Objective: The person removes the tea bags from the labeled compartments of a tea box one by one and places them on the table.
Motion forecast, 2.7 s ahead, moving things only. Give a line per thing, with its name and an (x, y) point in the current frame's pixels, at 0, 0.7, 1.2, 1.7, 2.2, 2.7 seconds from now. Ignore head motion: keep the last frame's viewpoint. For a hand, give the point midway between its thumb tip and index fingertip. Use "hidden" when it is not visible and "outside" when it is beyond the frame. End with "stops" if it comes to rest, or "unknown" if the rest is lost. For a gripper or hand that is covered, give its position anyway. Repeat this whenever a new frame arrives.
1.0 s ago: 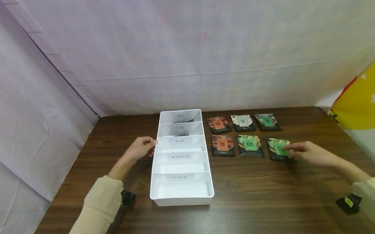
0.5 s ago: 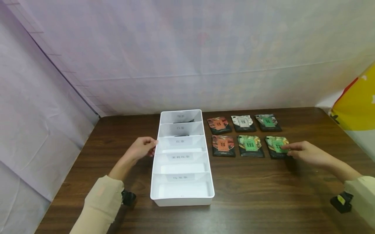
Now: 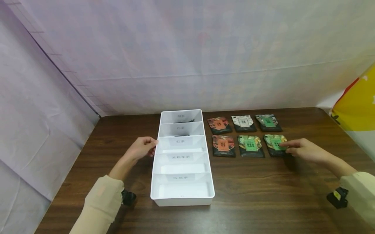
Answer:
right hand: (286, 147) (282, 137) (261, 126) (243, 123) (223, 123) (204, 127)

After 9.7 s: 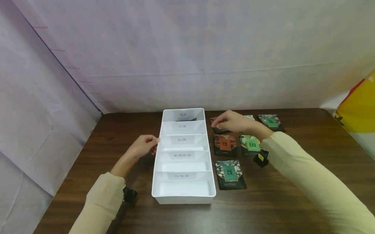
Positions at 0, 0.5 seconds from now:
right hand: (219, 126) (210, 116)

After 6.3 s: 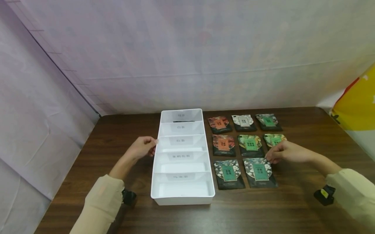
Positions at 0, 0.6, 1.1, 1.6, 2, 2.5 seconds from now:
right hand: (271, 156) (271, 155) (269, 146) (262, 135) (251, 129) (234, 123)

